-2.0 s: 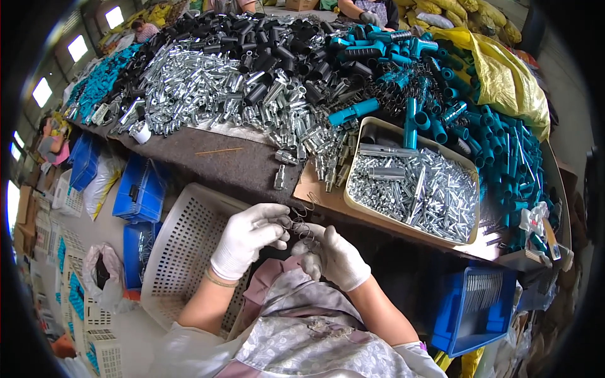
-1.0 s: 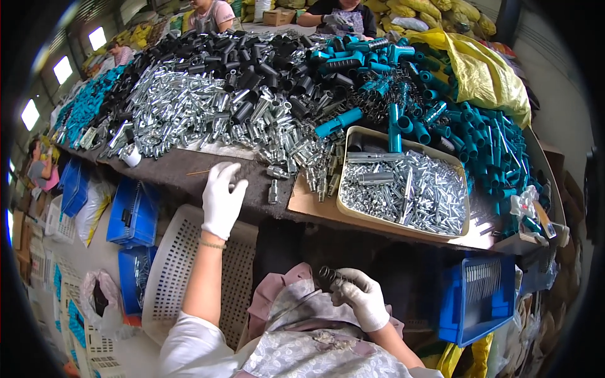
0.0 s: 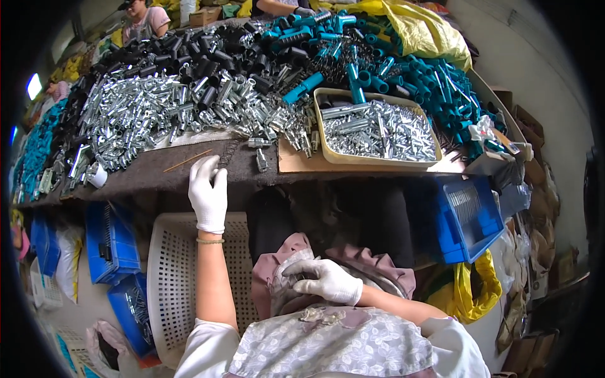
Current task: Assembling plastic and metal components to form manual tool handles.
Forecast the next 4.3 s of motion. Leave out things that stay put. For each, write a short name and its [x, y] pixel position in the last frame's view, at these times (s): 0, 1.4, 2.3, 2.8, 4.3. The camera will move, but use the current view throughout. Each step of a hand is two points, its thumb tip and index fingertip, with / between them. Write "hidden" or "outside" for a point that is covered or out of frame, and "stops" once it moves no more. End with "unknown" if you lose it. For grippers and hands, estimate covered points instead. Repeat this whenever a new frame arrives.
coiled wire spring: [286, 278] [355, 259] hidden hidden [403, 208]
left hand: [221, 170]/[216, 157] [206, 162]/[202, 151] [315, 215]/[313, 213] [330, 240]/[326, 239] [265, 251]/[250, 240]
right hand: [297, 287]/[287, 276] [376, 264]/[355, 259] [429, 222]/[417, 222] [417, 236]/[410, 237] [408, 212]/[405, 205]

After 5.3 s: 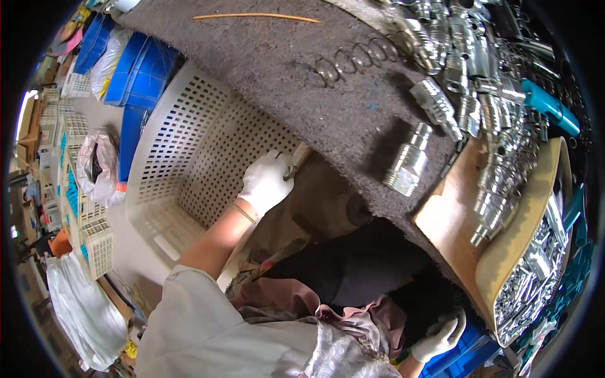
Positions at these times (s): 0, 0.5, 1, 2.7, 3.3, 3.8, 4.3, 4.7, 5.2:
coiled wire spring: hidden hidden hidden hidden [423, 287] [402, 295] [402, 291] [399, 277] [367, 265]
coiled wire spring: hidden hidden hidden hidden [418, 180] [441, 146] [463, 109] hidden hidden
white perforated plastic basket: [213, 170] [199, 187] stops
left hand: [286, 174]/[285, 167] [360, 189]/[360, 188] [350, 172]/[344, 165] [341, 216]/[339, 206] [421, 207]/[415, 190] [451, 83]/[429, 58] [490, 61]/[496, 70] [582, 204]/[572, 130] [430, 148]/[425, 134]
right hand: [457, 317]/[461, 308] [467, 326]/[470, 317] [461, 314]/[461, 312] unknown

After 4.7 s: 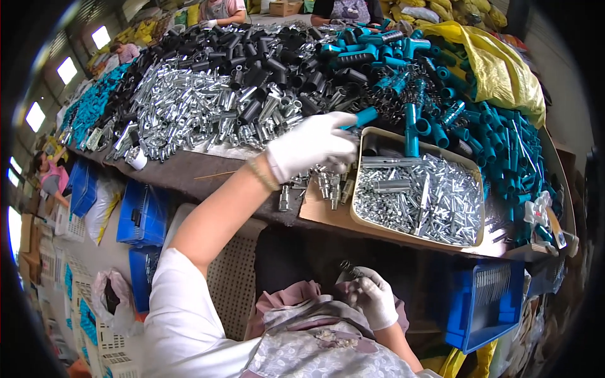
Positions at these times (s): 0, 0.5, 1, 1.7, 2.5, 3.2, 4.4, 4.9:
coiled wire spring: [349, 269] [324, 273] [313, 266] [354, 289] [331, 273] [342, 270] [366, 254] [365, 262]
left hand: [352, 148]/[352, 124] [298, 194]/[293, 191] [293, 193]/[290, 192] [261, 197]/[268, 207] [293, 182]/[291, 175] [286, 126]/[284, 118] [331, 110]/[330, 104] [327, 107]/[325, 98]
right hand: [363, 278]/[354, 271] [339, 279]/[331, 275] [328, 273]/[321, 268] [369, 292]/[356, 283] [346, 286]/[338, 276] [358, 279]/[346, 272] [382, 263]/[345, 245] [379, 273]/[344, 255]

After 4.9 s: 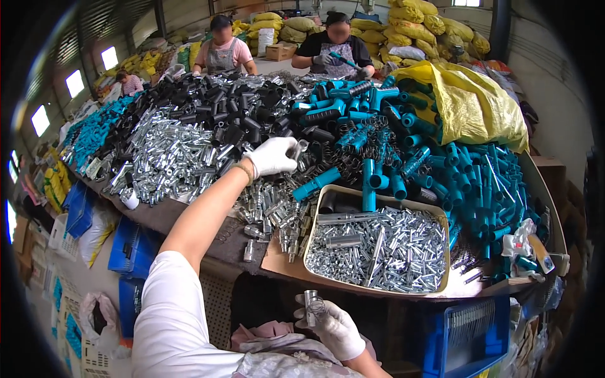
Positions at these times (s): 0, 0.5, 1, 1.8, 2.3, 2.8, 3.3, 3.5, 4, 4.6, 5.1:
coiled wire spring: [318, 308] [315, 309] [306, 310] [301, 306] [284, 307] [284, 305] [269, 316] [276, 316] [312, 321] [329, 360] [321, 333]
short steel fitting: [310, 306] [308, 309] [297, 310] [294, 309] [278, 303] [279, 301] [263, 312] [270, 312] [314, 299] [311, 334] hidden
slotted steel tube: [299, 150] [296, 131] [206, 187] [211, 215] stops
slotted steel tube: hidden hidden hidden hidden hidden hidden hidden [281, 128] [299, 275] [293, 312] [284, 315]
left hand: [293, 165]/[292, 155] [290, 145]/[293, 135] [191, 185]/[194, 180] [197, 185]/[199, 182] [258, 138]/[260, 133] [302, 126]/[298, 111] [277, 137]/[274, 137] [289, 131]/[281, 133] [288, 277]/[303, 260] [296, 346]/[307, 298] [278, 316]/[276, 289]
right hand: [327, 319]/[302, 301] [327, 319]/[303, 302] [316, 317]/[293, 304] [308, 314]/[294, 305] [287, 310]/[274, 303] [292, 306]/[277, 302] [280, 315]/[267, 307] [284, 320]/[271, 310] [323, 332]/[305, 313] [341, 364]/[308, 352] [330, 342]/[320, 334]

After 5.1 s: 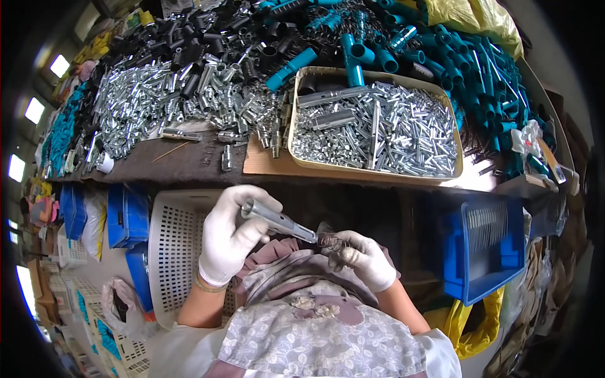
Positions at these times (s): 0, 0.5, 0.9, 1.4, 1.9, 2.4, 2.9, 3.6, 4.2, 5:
coiled wire spring: [330, 242] [343, 237] [348, 242] [353, 247] [350, 239] [347, 230] [309, 191] [325, 229] [328, 248] [323, 235]
slotted steel tube: [279, 221] [304, 230] [318, 258] [331, 249] [326, 244] [324, 238] [288, 219] [295, 242] [297, 255] [295, 245]
thin steel rod: hidden hidden hidden hidden hidden [471, 216] [328, 240] [375, 222] [341, 244] hidden
left hand: [270, 222]/[265, 191] [293, 235]/[296, 208] [317, 270]/[328, 245] [328, 258]/[335, 241] [325, 254]/[330, 236] [323, 255]/[326, 233] [295, 237]/[287, 207] [299, 254]/[297, 231] [299, 266]/[300, 244] [297, 254]/[296, 235]
right hand: [342, 250]/[329, 243] [344, 248]/[336, 236] [326, 265]/[324, 248] [481, 221]/[481, 219] [469, 220]/[475, 218] [486, 222]/[489, 215] [330, 246]/[324, 230] [397, 227]/[395, 221] [329, 254]/[334, 239] [332, 225]/[316, 212]

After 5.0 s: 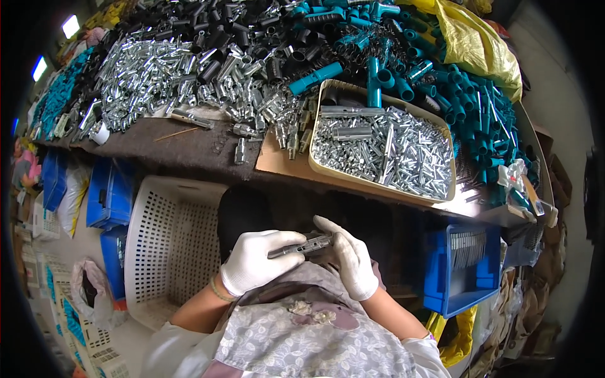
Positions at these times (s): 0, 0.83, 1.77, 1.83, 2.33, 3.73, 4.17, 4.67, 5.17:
coiled wire spring: [326, 241] [309, 233] [317, 215] [311, 212] [301, 218] hidden hidden hidden hidden
slotted steel tube: [298, 249] [282, 243] [289, 226] [283, 223] [273, 225] hidden hidden hidden hidden
teal plastic handle shell: hidden hidden [420, 123] [450, 120] [336, 226] [315, 275] [337, 249] stops
left hand: [299, 257]/[301, 239] [282, 255]/[284, 236] [290, 237]/[290, 218] [286, 237]/[284, 218] [275, 237]/[275, 217] [323, 288]/[333, 252] [328, 268]/[337, 236] [327, 265]/[338, 234] [320, 263]/[329, 239]
right hand: [338, 232]/[319, 219] [449, 108]/[448, 106] [434, 113]/[431, 75] [447, 122]/[435, 82] [347, 234]/[343, 212] [329, 269]/[322, 249] [422, 163]/[422, 158] [417, 157]/[420, 156] [358, 227]/[357, 219]

